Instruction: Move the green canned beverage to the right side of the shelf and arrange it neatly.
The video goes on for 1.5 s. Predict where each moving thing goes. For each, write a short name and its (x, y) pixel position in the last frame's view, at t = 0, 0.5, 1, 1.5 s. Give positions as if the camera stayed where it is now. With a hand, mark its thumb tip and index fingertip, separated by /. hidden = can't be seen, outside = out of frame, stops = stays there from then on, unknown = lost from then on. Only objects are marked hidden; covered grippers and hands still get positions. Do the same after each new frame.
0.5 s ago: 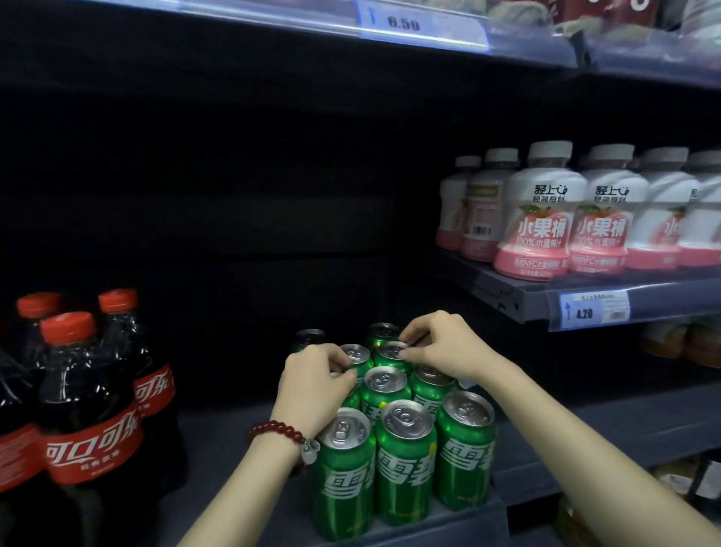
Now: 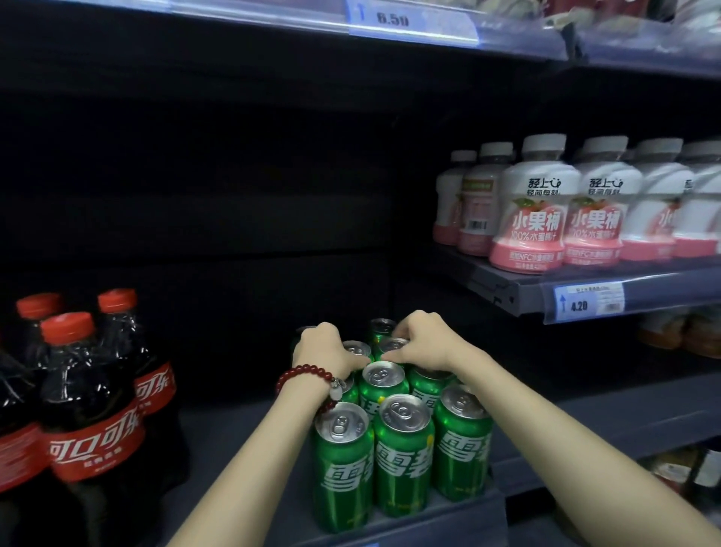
left hand: (370, 357)/(342, 359) (369, 343)/(350, 353) (356, 356)/(348, 353) (353, 367)/(353, 355)
right hand: (380, 355)/(395, 341) (388, 341)/(398, 333) (407, 386)/(439, 381) (402, 370)/(405, 340)

